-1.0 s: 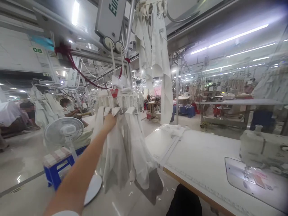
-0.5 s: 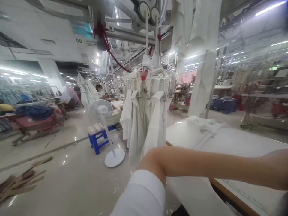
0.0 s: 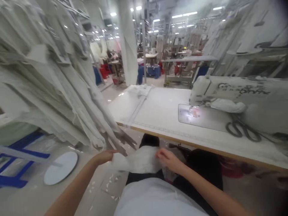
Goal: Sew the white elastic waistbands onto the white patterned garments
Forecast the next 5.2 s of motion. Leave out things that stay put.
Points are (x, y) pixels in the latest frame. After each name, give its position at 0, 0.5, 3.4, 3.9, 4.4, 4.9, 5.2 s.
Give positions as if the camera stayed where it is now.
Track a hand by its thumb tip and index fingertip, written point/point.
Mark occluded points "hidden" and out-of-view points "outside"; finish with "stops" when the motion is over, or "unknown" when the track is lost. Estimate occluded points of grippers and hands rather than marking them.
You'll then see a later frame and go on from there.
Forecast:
white elastic waistband: hidden hidden hidden hidden (201, 90) (237, 181) (230, 193)
small white fabric piece: (139, 161) (150, 153) hidden hidden hidden hidden hidden
left hand: (121, 151)/(122, 152) (145, 160)/(147, 155) (65, 50)/(53, 25) unknown
right hand: (161, 153)/(161, 157) (157, 163)/(158, 165) unknown

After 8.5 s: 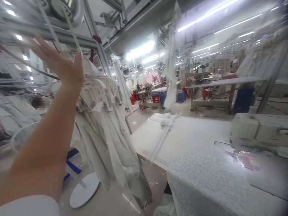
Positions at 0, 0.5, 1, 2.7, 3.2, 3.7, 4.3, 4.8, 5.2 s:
white leopard-patterned garment panel: (205, 171) (205, 171) (205, 171) (198, 172) (199, 177) (201, 175) (201, 173) (198, 170) (198, 164)
white elastic waistband: hidden hidden outside (239, 193) (240, 196) (241, 190) (241, 189) (242, 191) (241, 181)
clip hanger with white garment pieces: (106, 129) (94, 126) (94, 126) hidden hidden hidden hidden hidden hidden

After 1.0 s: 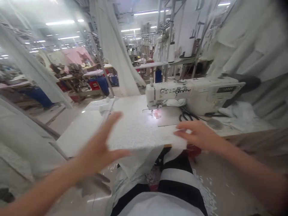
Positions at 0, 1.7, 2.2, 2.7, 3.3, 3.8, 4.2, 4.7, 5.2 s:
white leopard-patterned garment panel: (135, 137) (135, 141) (136, 144) (137, 142) (137, 141) (134, 140) (134, 136) (132, 129) (132, 127)
white elastic waistband: (177, 146) (154, 139) (155, 141) (155, 137) (155, 136) (155, 137) (154, 132) stops
left hand: (131, 145)/(122, 115) (151, 117)/(150, 119) (151, 119)/(152, 122) (152, 121)/(154, 117) (151, 119)/(153, 116) (152, 124)/(153, 119) (151, 116)/(151, 113) (152, 126)/(152, 120) (152, 129)/(155, 126)
right hand: (178, 133)/(179, 133) (157, 163)/(159, 167) (157, 162)/(160, 167) (157, 155)/(155, 158) (158, 157)/(154, 155) (158, 156)/(155, 159) (158, 150)/(156, 153) (160, 150)/(159, 154) (163, 148)/(156, 145)

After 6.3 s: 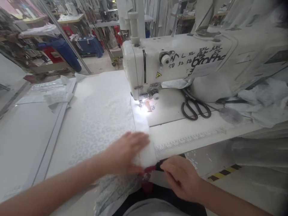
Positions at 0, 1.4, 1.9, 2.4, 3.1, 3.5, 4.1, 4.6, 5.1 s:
white leopard-patterned garment panel: (104, 132) (111, 142) (105, 144) (99, 124) (103, 101) (101, 97) (99, 125) (97, 149) (98, 141)
white elastic waistband: (143, 132) (149, 148) (148, 150) (141, 129) (131, 100) (128, 93) (99, 107) (71, 121) (78, 117)
left hand: (143, 166)/(151, 141) (152, 196)/(161, 193) (151, 186)/(156, 180) (138, 137)/(139, 125) (137, 124)/(142, 117) (135, 116)/(139, 110) unknown
right hand: (166, 168)/(158, 164) (165, 193)/(169, 203) (167, 198)/(161, 202) (156, 152)/(152, 158) (145, 116)/(142, 119) (145, 114)/(140, 112) (151, 111)/(147, 105) (144, 121)/(142, 114) (144, 118)/(141, 112)

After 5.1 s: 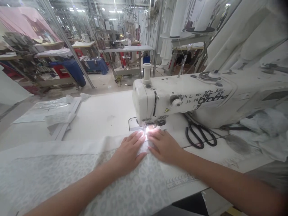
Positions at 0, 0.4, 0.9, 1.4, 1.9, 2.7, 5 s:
white leopard-patterned garment panel: (99, 177) (101, 177) (101, 180) (102, 181) (97, 181) outside hidden
white elastic waistband: (81, 146) (81, 145) (78, 146) (76, 142) (71, 144) (63, 187) hidden
black scissors: (198, 133) (198, 133) (198, 133) (198, 133) (198, 133) outside outside
left hand: (145, 152)/(147, 138) (145, 152)/(148, 138) (144, 154)/(148, 142) (142, 146)/(146, 135) (142, 146)/(146, 134) (154, 191)/(147, 190) unknown
right hand: (150, 146)/(147, 139) (150, 149)/(147, 138) (151, 152)/(148, 143) (152, 151)/(148, 142) (170, 141)/(167, 140) outside outside

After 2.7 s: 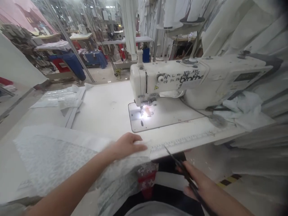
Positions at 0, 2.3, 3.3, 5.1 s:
white leopard-patterned garment panel: (79, 159) hidden (73, 166) outside
white elastic waistband: (83, 139) hidden (77, 150) hidden
black scissors: (184, 173) (163, 190) (185, 112) (185, 112)
right hand: (184, 184)/(181, 175) (164, 204)/(174, 209) (150, 185)/(139, 171) (162, 203)/(163, 209)

